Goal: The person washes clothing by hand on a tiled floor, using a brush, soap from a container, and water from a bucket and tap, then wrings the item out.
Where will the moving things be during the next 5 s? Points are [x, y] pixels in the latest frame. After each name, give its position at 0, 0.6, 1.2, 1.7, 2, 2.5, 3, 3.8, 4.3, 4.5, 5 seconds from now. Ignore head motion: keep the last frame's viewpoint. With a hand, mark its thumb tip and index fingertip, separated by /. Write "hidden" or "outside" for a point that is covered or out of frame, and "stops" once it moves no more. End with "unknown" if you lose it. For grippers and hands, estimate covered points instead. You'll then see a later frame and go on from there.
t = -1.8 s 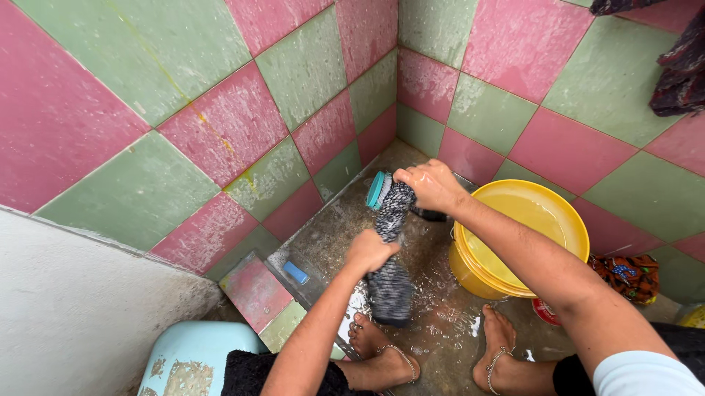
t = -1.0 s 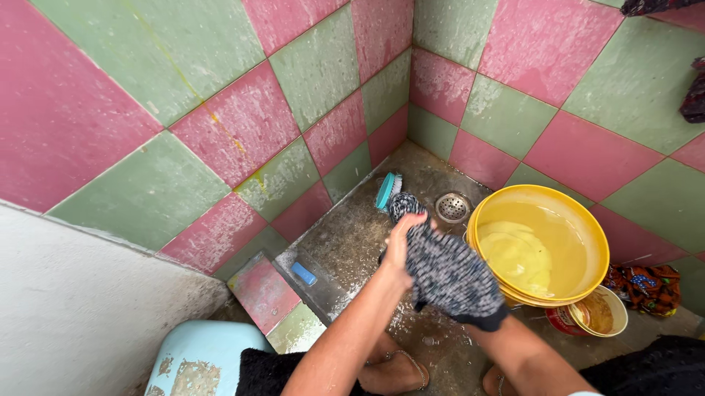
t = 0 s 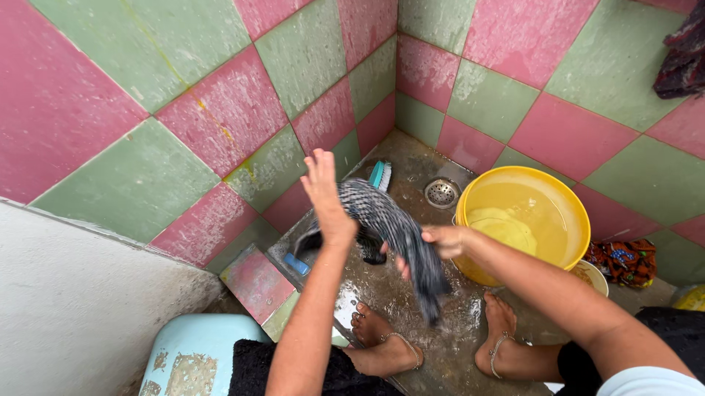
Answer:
black and white knitted garment: [386, 225] [378, 219] [414, 231] [419, 252] [415, 210] [409, 228] [404, 237] [410, 228] [413, 241] [415, 241] [405, 263]
left hand: [348, 204]/[326, 154] [380, 226]/[364, 211] [423, 246]/[424, 250] [398, 188]/[408, 193] [371, 161]/[387, 155] [360, 230]/[349, 215] [399, 208]/[415, 185] [403, 235]/[401, 216] [405, 251]/[399, 240] [408, 258]/[402, 242] [411, 259]/[399, 240]
right hand: [425, 231]/[393, 248] [409, 189]/[408, 167] [422, 173]/[417, 163] [400, 235]/[404, 222] [391, 236]/[391, 231] [401, 198]/[397, 212] [437, 233]/[427, 250] [425, 241]/[424, 208] [431, 248]/[426, 221] [434, 249]/[430, 221] [475, 223]/[467, 205]

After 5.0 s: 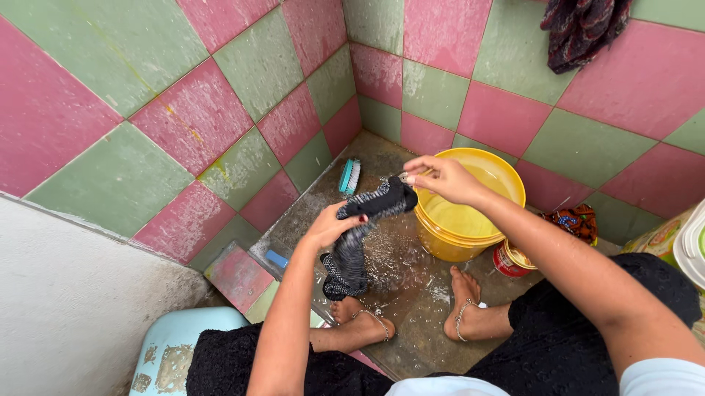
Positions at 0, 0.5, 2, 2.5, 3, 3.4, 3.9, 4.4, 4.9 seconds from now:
black and white knitted garment: [358, 225] [357, 226] [526, 83] [466, 179] [463, 195] [482, 162] [470, 162] [458, 207] [486, 138]
left hand: [363, 222]/[355, 209] [335, 185]/[332, 187] [515, 91]/[465, 29] [445, 193]/[430, 169] [444, 196]/[445, 187] [435, 187]/[436, 162] [435, 188]/[431, 159] [434, 187]/[437, 164] [433, 189]/[434, 167]
right hand: [409, 180]/[405, 169] [403, 206]/[394, 204] [508, 24]/outside [459, 158]/[481, 138] [451, 217]/[465, 200] [484, 133]/[503, 112] [473, 137]/[492, 123] [462, 220]/[470, 203] [495, 103]/[522, 98]

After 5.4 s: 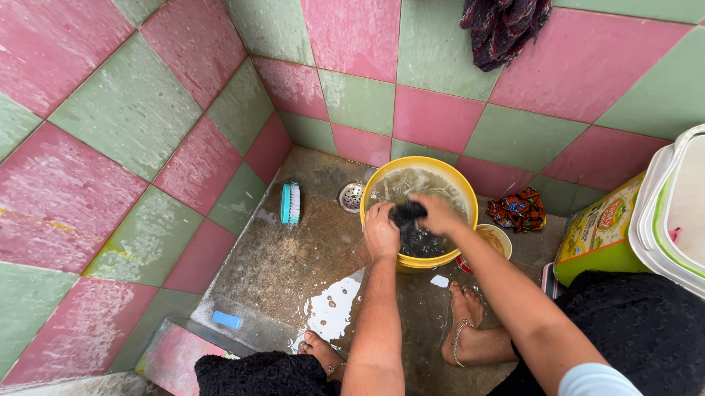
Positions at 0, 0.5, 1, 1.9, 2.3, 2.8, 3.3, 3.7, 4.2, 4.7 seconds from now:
black and white knitted garment: [416, 229] [432, 212] [462, 138] [418, 219] [421, 182] [411, 216] [429, 162] [443, 157] [416, 227] [474, 136]
left hand: [387, 219]/[389, 203] [387, 221]/[391, 205] [383, 222]/[378, 195] [385, 220]/[380, 193] [385, 222]/[378, 195] [386, 219]/[380, 193] [388, 222]/[382, 195] [388, 223]/[378, 194] [387, 223]/[379, 195] [388, 222]/[385, 200]
right hand: [417, 224]/[412, 195] [439, 184]/[444, 167] [505, 45]/[525, 22] [427, 207]/[431, 192] [441, 148]/[450, 120] [430, 228]/[417, 216] [459, 111]/[463, 88] [474, 98]/[485, 83] [429, 226]/[437, 214] [552, 69]/[553, 39]

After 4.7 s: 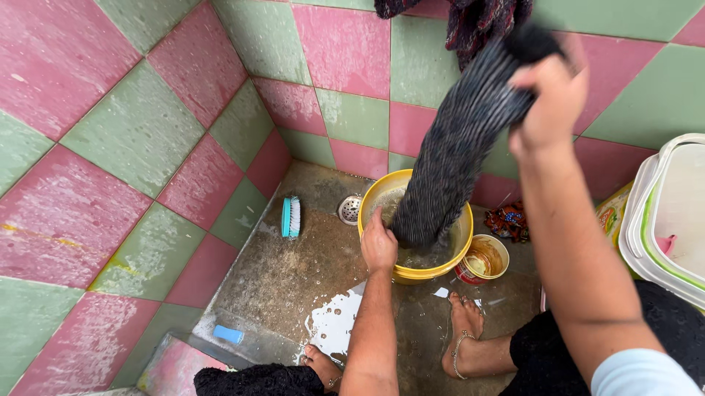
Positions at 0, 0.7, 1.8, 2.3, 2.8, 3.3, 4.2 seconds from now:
black and white knitted garment: [457, 143] [410, 224] [398, 237] [377, 242] [351, 264] [353, 272] [375, 271]
left hand: [384, 229]/[380, 207] [385, 229]/[386, 216] [382, 227]/[385, 191] [368, 256]/[349, 207] [368, 272]/[346, 224] [330, 265]/[296, 222] [319, 282]/[323, 246]
right hand: [525, 78]/[524, 51] [416, 242]/[421, 232] [411, 234]/[407, 228] [389, 230]/[394, 234] [393, 307]/[373, 255] [352, 252]/[346, 242] [376, 259]/[356, 268]

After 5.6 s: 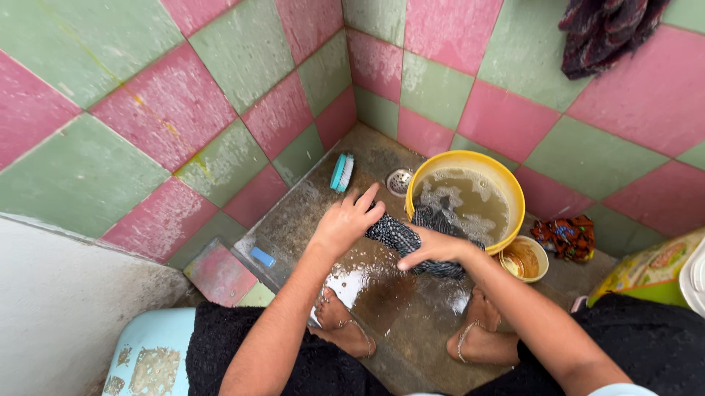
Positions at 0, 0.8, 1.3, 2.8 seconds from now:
black and white knitted garment: [419, 240] [406, 234] [423, 219] [390, 209]
left hand: [368, 221]/[377, 207] [391, 254]/[385, 245] [400, 233]/[399, 210] [359, 214]/[357, 197]
right hand: [403, 267]/[397, 247] [406, 243]/[402, 197] [472, 188]/[407, 212] [404, 226]/[406, 192]

